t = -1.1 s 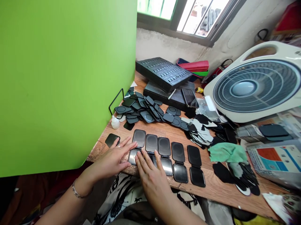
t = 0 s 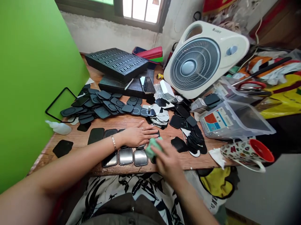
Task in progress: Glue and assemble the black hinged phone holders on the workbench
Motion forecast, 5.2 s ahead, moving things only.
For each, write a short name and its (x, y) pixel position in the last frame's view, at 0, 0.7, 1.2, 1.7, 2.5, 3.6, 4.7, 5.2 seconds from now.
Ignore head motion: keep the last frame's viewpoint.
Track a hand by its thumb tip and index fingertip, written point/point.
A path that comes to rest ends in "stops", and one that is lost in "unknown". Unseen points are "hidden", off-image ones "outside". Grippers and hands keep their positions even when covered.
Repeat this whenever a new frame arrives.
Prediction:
green cleaning cloth: (153, 147) (127, 169) (110, 164) (81, 167) (142, 128) (101, 135) (133, 112) (133, 112)
black hinged phone holder: (155, 145) (155, 145) (155, 145) (155, 145) (155, 145) (155, 145) (156, 146) (158, 154)
left hand: (149, 142)/(159, 136) (149, 141)/(159, 135) (134, 135)/(144, 128) (123, 137)/(131, 126) (151, 181)/(163, 163) (128, 175)/(137, 161) (155, 179)/(159, 162) (154, 180)/(160, 164)
right hand: (166, 154)/(157, 145) (136, 174)/(123, 171) (121, 170)/(103, 168) (87, 175)/(73, 174) (146, 134)/(136, 133) (102, 131)/(84, 133) (157, 143)/(153, 130) (167, 165)/(157, 154)

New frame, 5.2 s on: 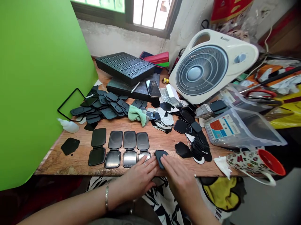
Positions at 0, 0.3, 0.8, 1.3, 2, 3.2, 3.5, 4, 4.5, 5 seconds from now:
black hinged phone holder: (143, 150) (143, 150) (144, 150) (126, 164) (143, 168) (137, 159) (133, 149) (132, 133) (141, 133) (148, 136)
left hand: (156, 184)/(162, 168) (140, 184)/(149, 175) (131, 169)/(131, 145) (116, 143)/(137, 148) (145, 189)/(146, 191) (126, 176)/(130, 148) (129, 153)/(132, 154) (125, 140)/(128, 139) (139, 144)/(146, 140) (147, 143)/(150, 141)
right hand: (170, 169)/(161, 158) (158, 165)/(156, 158) (142, 140)/(141, 138) (127, 182)/(120, 166) (161, 153)/(157, 155) (149, 146)/(145, 142) (140, 134)/(140, 134) (135, 115)/(134, 117) (141, 119)/(140, 119) (151, 123)/(149, 126)

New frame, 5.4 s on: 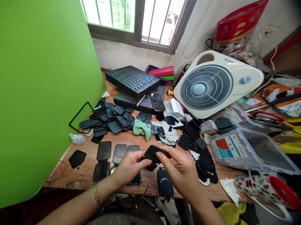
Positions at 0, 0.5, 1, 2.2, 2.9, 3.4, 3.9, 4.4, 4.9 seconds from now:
black hinged phone holder: (154, 157) (155, 165) (154, 157) (145, 136) (147, 147) (147, 149) (147, 149) (147, 152) (148, 153)
black smartphone: (158, 102) (158, 102) (158, 102) hidden (151, 134) (152, 135) (152, 136) (153, 140) (154, 141)
left hand: (153, 161)/(154, 162) (154, 178)/(159, 174) (144, 166)/(147, 171) (147, 148)/(147, 142) (150, 152)/(149, 147) (150, 153)/(150, 147) (149, 154)/(148, 149) (149, 156)/(149, 152) (149, 157)/(149, 153)
right hand: (158, 156)/(155, 150) (162, 144)/(159, 147) (157, 145)/(155, 148) unknown

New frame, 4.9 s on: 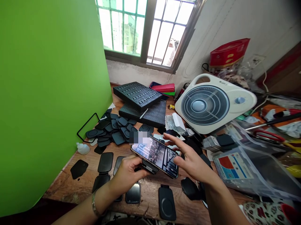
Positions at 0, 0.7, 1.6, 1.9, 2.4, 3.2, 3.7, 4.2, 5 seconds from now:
black hinged phone holder: (149, 167) (139, 149) (155, 194) (156, 197) (155, 185) (153, 195) (149, 189) (146, 198) (146, 198)
black smartphone: (156, 154) (158, 115) stops
black hinged phone holder: hidden hidden hidden hidden hidden hidden (123, 132) (119, 134) (148, 173)
left hand: (150, 172)/(151, 167) (143, 163)/(144, 155) (155, 206)/(155, 201) (155, 204)/(154, 205) (152, 186)/(147, 193) (157, 197)/(152, 203) (128, 133)/(119, 138) (120, 138)/(116, 144) (142, 193)/(139, 202)
right hand: (170, 159)/(164, 136) (154, 117)/(161, 112) (162, 165)/(160, 162) (159, 164)/(156, 165) (167, 166)/(166, 160) (156, 177)/(156, 167) (154, 170)/(153, 165) (139, 155)/(135, 157) (154, 160)/(156, 160)

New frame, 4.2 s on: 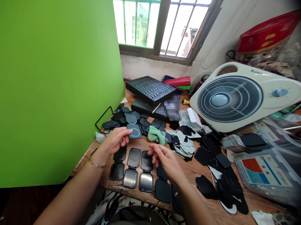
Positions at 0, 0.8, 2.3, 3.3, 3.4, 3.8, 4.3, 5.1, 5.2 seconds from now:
black hinged phone holder: (176, 200) (176, 200) (176, 200) hidden hidden hidden (181, 197) (179, 192) (179, 192)
black hinged phone holder: (163, 182) (163, 182) (163, 182) (168, 183) (167, 182) (171, 182) (172, 179) (185, 181) (186, 189)
black hinged phone holder: (133, 126) (162, 166) (149, 124) (141, 125) stops
left hand: (134, 130)/(130, 136) (157, 183)/(153, 191) (130, 142)/(129, 136) (153, 181)/(159, 166) (156, 185)/(161, 170) (162, 185)/(167, 165) (165, 199)/(169, 166) (155, 178)/(160, 172) (157, 173)/(165, 181)
right hand: (153, 147)/(149, 149) (169, 153)/(171, 154) (157, 128)/(158, 129) (164, 211)/(163, 165) (164, 207)/(163, 167) (169, 197)/(166, 171) (184, 211)/(180, 179) (181, 170)/(180, 167) (195, 183)/(192, 180)

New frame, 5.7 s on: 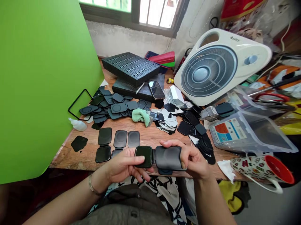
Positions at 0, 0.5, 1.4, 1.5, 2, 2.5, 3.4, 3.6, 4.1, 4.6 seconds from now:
black hinged phone holder: (156, 157) (150, 154) (141, 146) (142, 147) (150, 144) (141, 164) (112, 90) (109, 84) stops
black hinged phone holder: (134, 143) (134, 143) (134, 143) (134, 143) (134, 143) (134, 143) (134, 143) (134, 143) (132, 150) (140, 142)
left hand: (143, 154)/(151, 159) (148, 159)/(148, 164) (145, 148)/(148, 137) (145, 148)/(148, 137) (148, 154)/(153, 148) (144, 172)/(151, 165) unknown
right hand: (181, 159)/(184, 164) (161, 144)/(158, 140) (150, 163)/(142, 149) (153, 163)/(145, 148) (172, 145)/(168, 134) (142, 161)/(139, 150) (156, 148)/(153, 134) (159, 147)/(154, 139) (133, 147)/(134, 133) (146, 134)/(144, 130)

